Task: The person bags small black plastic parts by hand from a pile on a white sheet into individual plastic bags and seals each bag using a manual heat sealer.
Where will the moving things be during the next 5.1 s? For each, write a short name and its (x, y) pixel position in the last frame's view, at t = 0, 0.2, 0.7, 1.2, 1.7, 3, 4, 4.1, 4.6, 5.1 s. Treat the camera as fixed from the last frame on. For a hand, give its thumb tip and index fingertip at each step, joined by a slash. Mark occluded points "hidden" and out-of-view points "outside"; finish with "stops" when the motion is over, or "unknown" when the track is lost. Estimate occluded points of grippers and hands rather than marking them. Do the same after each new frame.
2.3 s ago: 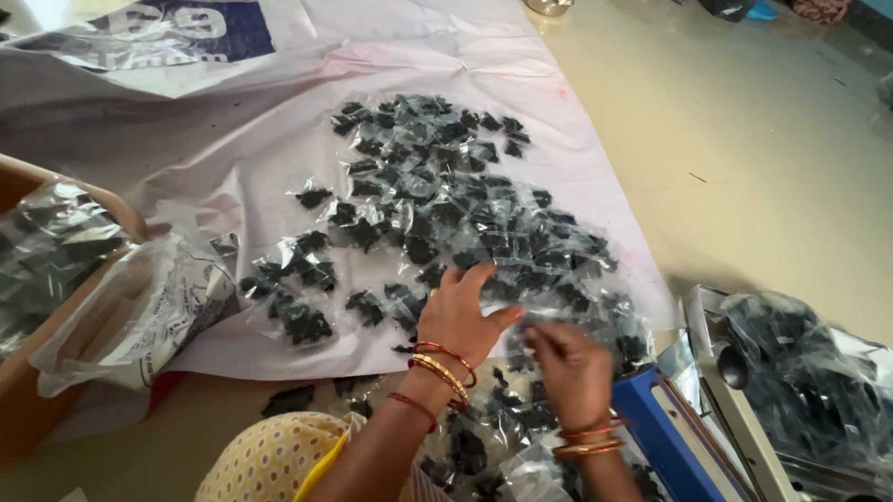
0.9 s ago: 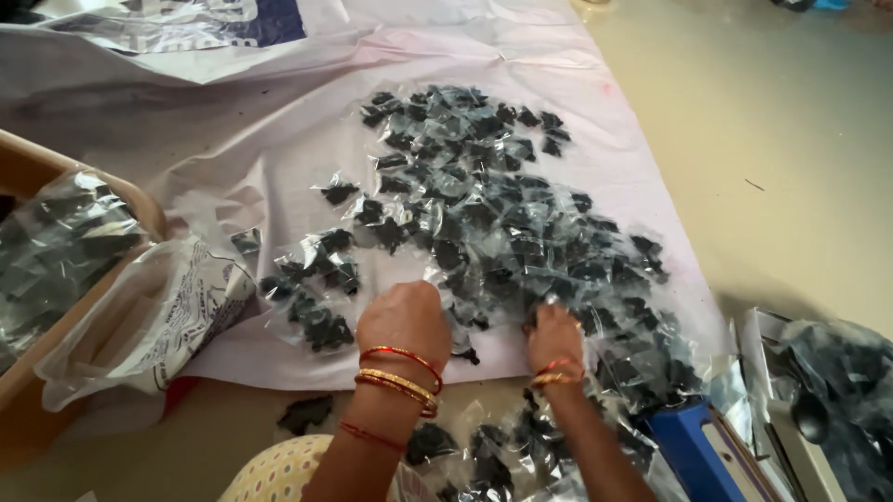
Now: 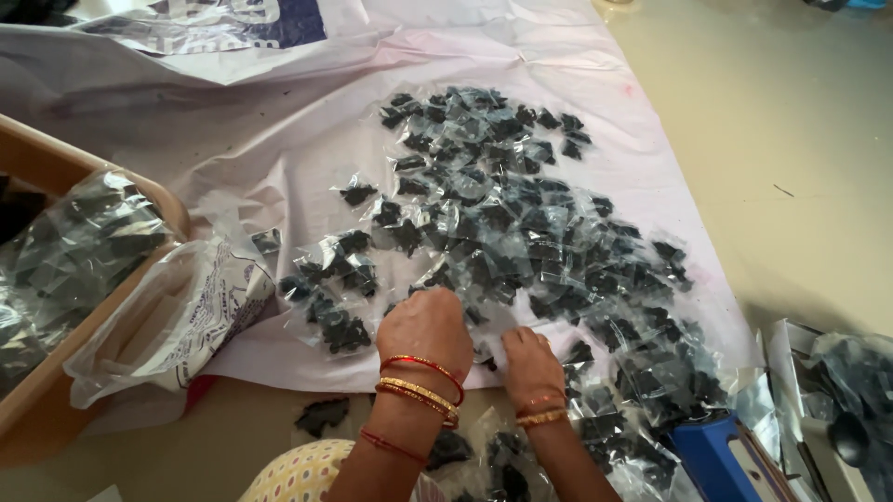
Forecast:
left hand: (444, 328)/(445, 328) (445, 329)/(448, 328) (505, 356)/(505, 359) (501, 365)/(502, 366) (502, 361)/(499, 364) stops
right hand: (512, 353)/(506, 342) (530, 352)/(526, 347) (540, 365)/(545, 356) (581, 367)/(583, 366) (616, 361)/(620, 352) (613, 444)/(629, 424) (538, 392)/(542, 382) (582, 379)/(578, 371) (598, 342)/(616, 310) (632, 325)/(639, 326)

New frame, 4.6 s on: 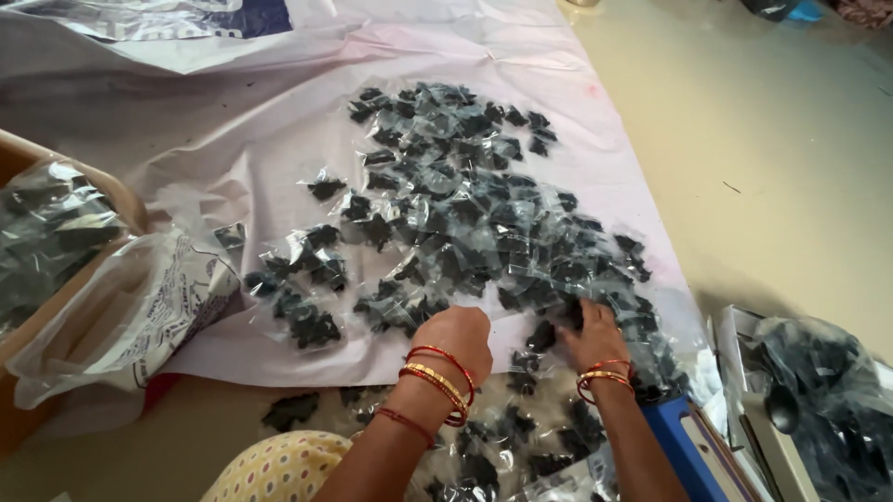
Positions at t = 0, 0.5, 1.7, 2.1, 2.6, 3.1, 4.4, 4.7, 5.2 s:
small clear bag of black parts: hidden hidden hidden hidden (578, 414) (620, 446) (550, 405) (530, 389) (522, 391)
left hand: (474, 347)/(471, 343) (470, 347)/(468, 345) (471, 345)/(471, 342) (473, 341)/(474, 338) (477, 347)/(476, 344) (487, 363)/(484, 366) (504, 385)/(501, 383) (511, 391)/(505, 387) (510, 373)/(511, 373)
right hand: (566, 326)/(583, 295) (597, 308)/(604, 309) (549, 358)/(564, 337) (519, 453)/(532, 418) (595, 426)/(599, 402) (648, 435)/(612, 421) (581, 409)/(553, 386) (527, 401)/(536, 388) (540, 398)/(540, 390)

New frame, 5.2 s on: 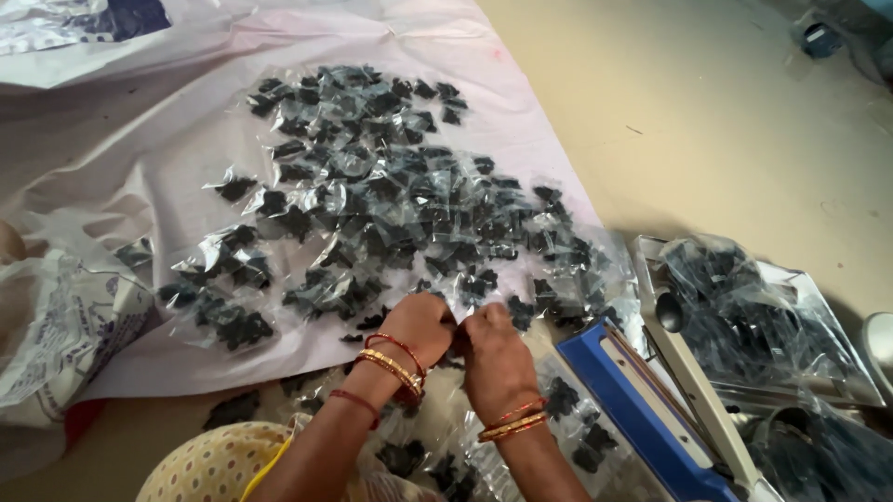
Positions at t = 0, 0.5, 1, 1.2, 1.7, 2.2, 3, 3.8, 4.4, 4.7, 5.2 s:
small clear bag of black parts: (458, 339) (463, 342) (522, 358) (528, 351) (566, 395) (581, 422) (575, 426) (594, 413) (613, 383) stops
left hand: (446, 326)/(447, 326) (463, 324)/(465, 326) (515, 332)/(527, 342) (519, 330)/(532, 339) (556, 370)/(565, 379) (580, 413)/(587, 409) (588, 417)/(592, 408) (591, 400)/(591, 396) (614, 373)/(608, 372) (621, 372)/(612, 372) (624, 368)/(610, 368)
right hand: (472, 341)/(471, 334) (453, 374)/(450, 358) (566, 360)/(564, 337) (757, 368)/(754, 356) (749, 382)/(763, 372) (624, 423)/(620, 419) (599, 433)/(600, 415) (629, 401)/(644, 370) (615, 263)/(625, 291) (597, 269)/(605, 292) (594, 268)/(604, 292)

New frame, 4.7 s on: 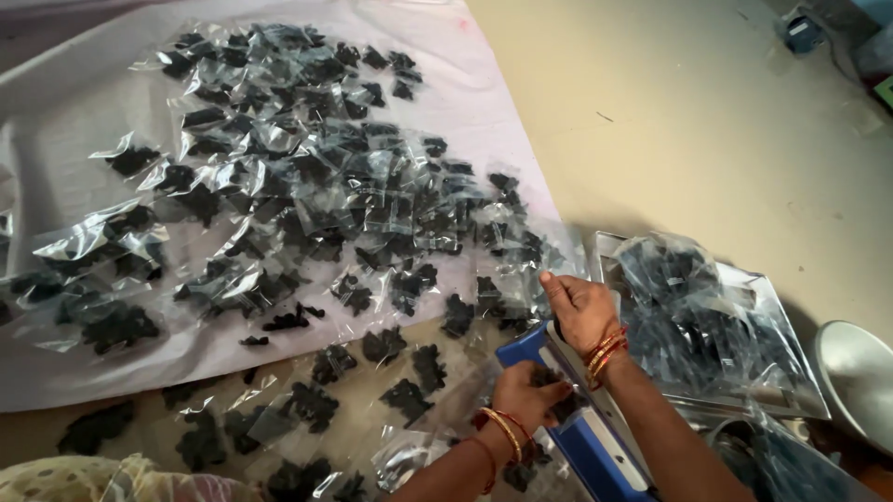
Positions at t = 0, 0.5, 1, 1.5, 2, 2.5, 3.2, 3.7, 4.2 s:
small clear bag of black parts: (558, 395) (562, 395) (564, 395) (544, 406) (495, 462) outside outside outside outside
left hand: (567, 385)/(559, 385) (571, 382)/(557, 380) (572, 377)/(560, 381) (549, 382)/(537, 377) (497, 457)/(489, 442) outside outside outside outside
right hand: (545, 274)/(555, 299) (543, 272)/(554, 299) (544, 275)/(552, 295) (715, 304)/(696, 301) (550, 450)/(519, 438) outside/(482, 500) outside outside outside/(475, 501)

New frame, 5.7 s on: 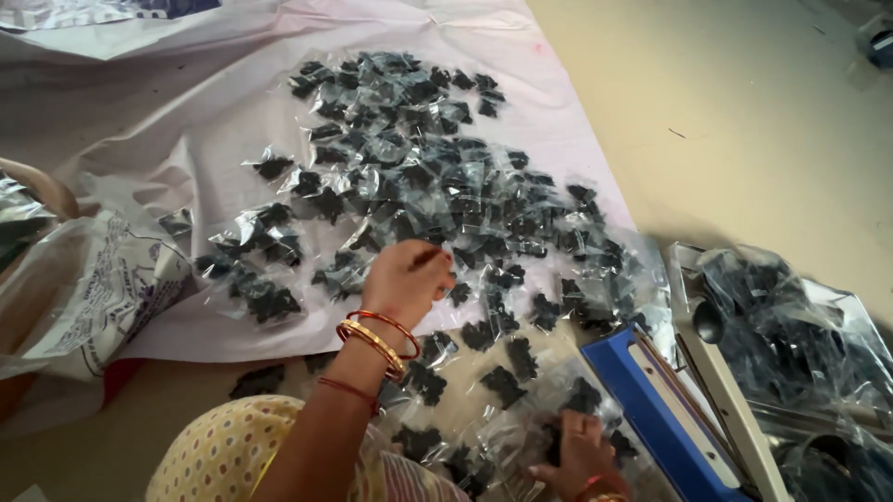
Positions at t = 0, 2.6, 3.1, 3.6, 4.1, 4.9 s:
empty clear plastic bag: (537, 425) (548, 390) (512, 366) (573, 415) (424, 453) (322, 501)
left hand: (445, 254)/(447, 263) (501, 369)/(504, 364) (486, 397)/(478, 391) (513, 436)/(500, 433) outside/(321, 494) outside
right hand: (536, 471)/(566, 407) (532, 448)/(593, 395) (568, 381)/(572, 375) (645, 401)/(628, 405) (525, 462)/(529, 479) outside

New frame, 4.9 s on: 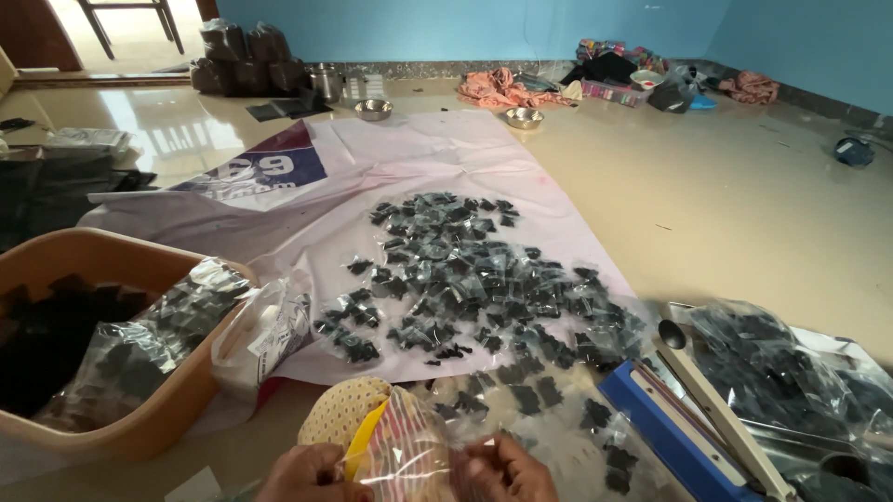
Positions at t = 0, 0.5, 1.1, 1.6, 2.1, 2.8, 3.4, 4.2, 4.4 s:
empty clear plastic bag: (407, 453) (424, 417) hidden hidden (531, 448) stops
small clear bag of black parts: (618, 467) (618, 467) (618, 467) (618, 467) (618, 467) (614, 471) (532, 318) hidden hidden
left hand: (362, 491)/(331, 487) (472, 439)/(491, 390) (542, 401)/(550, 376) (523, 406)/(530, 403) (509, 344)/(517, 345) (498, 341)/(507, 341) (521, 351)/(527, 353) (475, 299)/(490, 288) (469, 302)/(481, 293)

